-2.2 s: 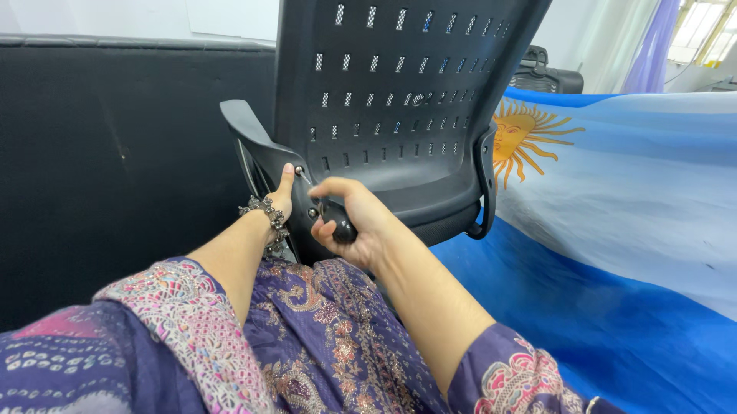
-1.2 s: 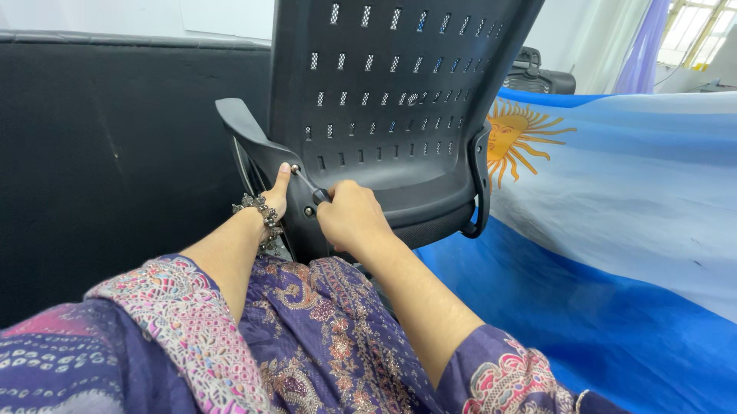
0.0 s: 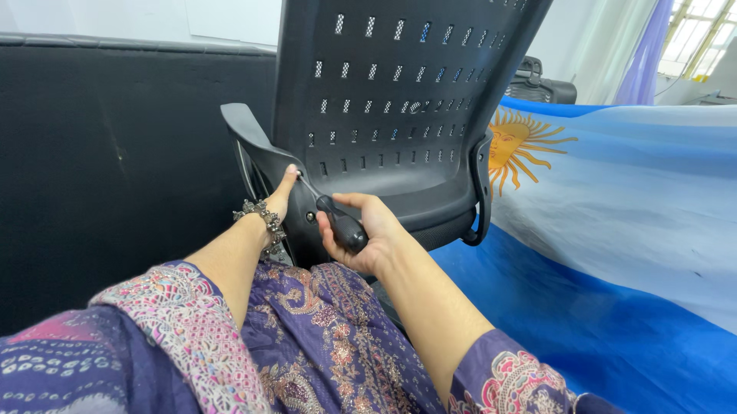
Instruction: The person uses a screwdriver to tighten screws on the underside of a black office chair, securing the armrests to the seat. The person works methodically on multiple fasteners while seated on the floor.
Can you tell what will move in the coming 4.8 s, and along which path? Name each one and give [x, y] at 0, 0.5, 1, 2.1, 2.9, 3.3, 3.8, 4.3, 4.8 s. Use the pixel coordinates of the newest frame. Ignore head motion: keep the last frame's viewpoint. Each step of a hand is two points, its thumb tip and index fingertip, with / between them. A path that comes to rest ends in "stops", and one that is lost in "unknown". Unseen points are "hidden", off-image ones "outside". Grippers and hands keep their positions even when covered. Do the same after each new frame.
black-handled screwdriver: [333, 214] [319, 198] [343, 216] [325, 207] [320, 209] [334, 225] [339, 211] [326, 200] [339, 215]
left hand: [293, 166]/[309, 192] [289, 163]/[302, 184] [274, 171]/[305, 189] [275, 167]/[309, 193] stops
right hand: [339, 197]/[326, 215] [328, 222]/[328, 191] [355, 202]/[344, 212] [325, 225]/[336, 207] [327, 213]/[341, 211] [325, 211]/[331, 226] [344, 199]/[332, 211] [326, 213]/[333, 191] [335, 203]/[336, 215]

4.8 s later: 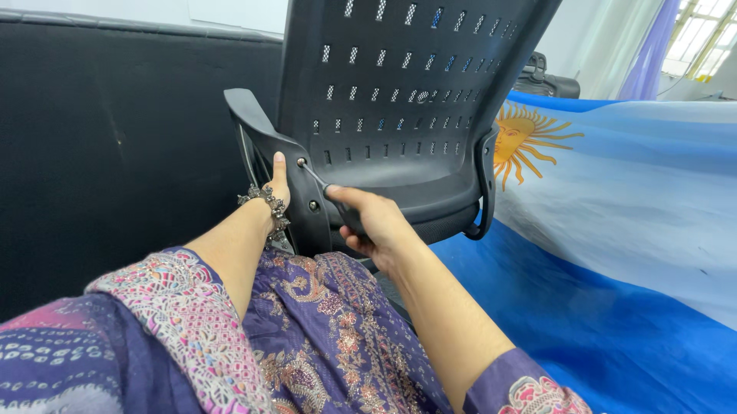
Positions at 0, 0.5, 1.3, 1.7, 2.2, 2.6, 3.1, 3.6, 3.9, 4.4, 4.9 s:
black-handled screwdriver: [342, 207] [336, 210] [348, 196] [335, 199] [339, 200] [335, 190] [334, 195] [346, 200] [335, 195] [350, 209] [353, 231]
left hand: [277, 155]/[312, 179] [280, 158]/[312, 185] [278, 160]/[310, 186] [276, 155]/[306, 185] [279, 157]/[318, 182] [279, 155]/[316, 181] [277, 157]/[315, 178] [279, 158]/[315, 181] [278, 157]/[317, 180] [293, 163]/[312, 184] [311, 176]/[292, 181]
right hand: [337, 195]/[339, 208] [340, 199]/[318, 197] [360, 187]/[353, 179] [340, 219]/[349, 198] [358, 181]/[339, 205] [341, 203]/[342, 188] [327, 207]/[335, 211] [354, 186]/[339, 189] [334, 216]/[343, 195] [368, 200]/[348, 216] [363, 238]/[364, 231]

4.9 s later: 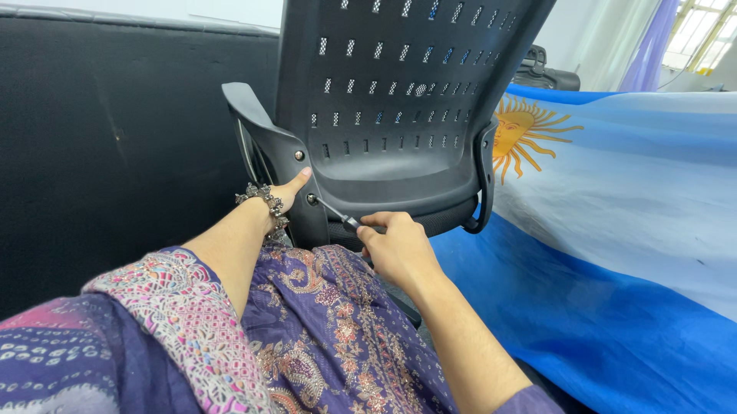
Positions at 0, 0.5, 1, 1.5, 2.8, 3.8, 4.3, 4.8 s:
black-handled screwdriver: [352, 223] [352, 227] [353, 227] [370, 222] [351, 165] [346, 176] [347, 232] [347, 232]
left hand: [310, 168]/[291, 174] [311, 166]/[292, 171] [316, 190]/[314, 198] [309, 195]/[305, 199] [309, 167]/[285, 191] [304, 163]/[277, 186] [303, 164]/[275, 192] [302, 167]/[282, 196]
right hand: [363, 230]/[363, 222] [360, 234]/[361, 226] [362, 233]/[363, 224] [372, 231]/[385, 220] [317, 200]/[340, 193] [335, 186]/[345, 212] [356, 237]/[363, 226] [352, 245]/[358, 227]

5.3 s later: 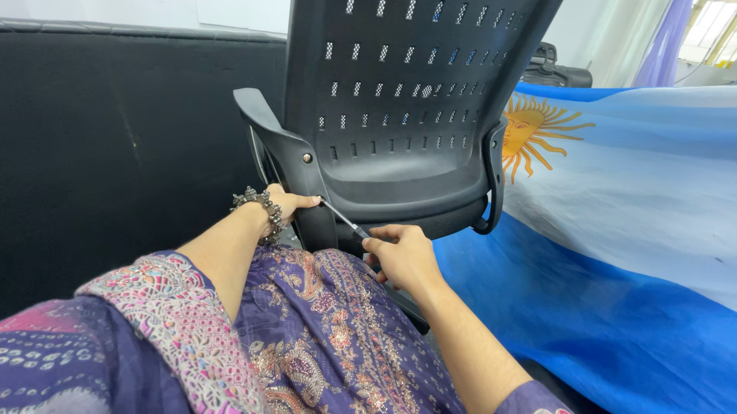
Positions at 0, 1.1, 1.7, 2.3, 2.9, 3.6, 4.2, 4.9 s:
black-handled screwdriver: [360, 232] [348, 231] [341, 240] [348, 235] [344, 221] [340, 231] [344, 236] [348, 221]
left hand: [316, 200]/[305, 200] [310, 185]/[308, 196] [323, 200]/[314, 209] [342, 208]/[343, 218] [307, 183]/[314, 201] [304, 162]/[294, 194] [308, 167]/[289, 200] [308, 168]/[286, 196]
right hand: [368, 243]/[372, 233] [351, 251]/[366, 229] [351, 230]/[328, 236] [359, 219]/[339, 230] [343, 234]/[359, 248] [336, 243]/[363, 236] [352, 226]/[340, 246] [369, 215]/[352, 212]

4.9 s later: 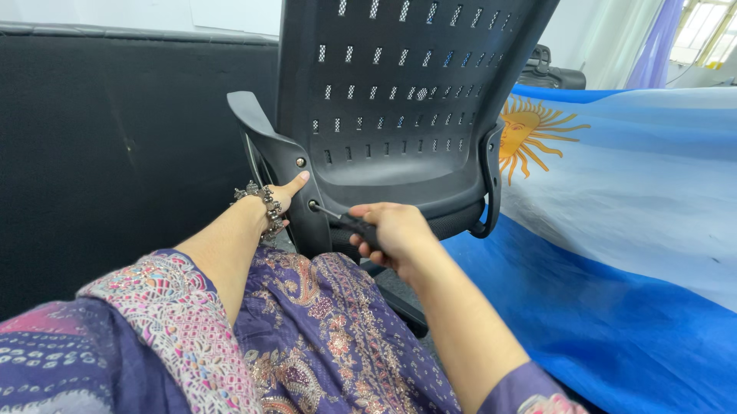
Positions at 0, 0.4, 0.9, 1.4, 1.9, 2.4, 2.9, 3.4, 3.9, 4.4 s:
black-handled screwdriver: [350, 222] [354, 215] [348, 225] [340, 237] [344, 225] [349, 237] [340, 239] [344, 238] stops
right hand: [371, 216]/[354, 213] [368, 232]/[372, 215] [343, 246]/[364, 227] [348, 234]/[351, 232] [351, 241]/[356, 216] [369, 230]/[353, 237] [358, 245]/[357, 241] [349, 249]/[356, 235] [339, 248]/[357, 234] [356, 230]/[339, 242]

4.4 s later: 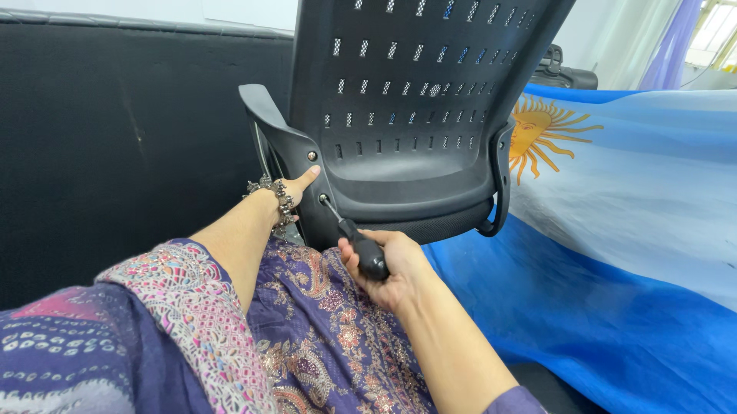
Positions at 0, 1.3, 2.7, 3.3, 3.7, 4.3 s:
black-handled screwdriver: [354, 236] [357, 234] [354, 230] [351, 238] [351, 239] [354, 219]
left hand: [319, 166]/[298, 191] [326, 186]/[313, 204] [317, 181]/[318, 188] stops
right hand: [361, 227]/[345, 238] [377, 231]/[364, 248] [348, 245]/[357, 233] [344, 249]/[357, 243] [371, 242]/[353, 237] [361, 242]/[374, 214]

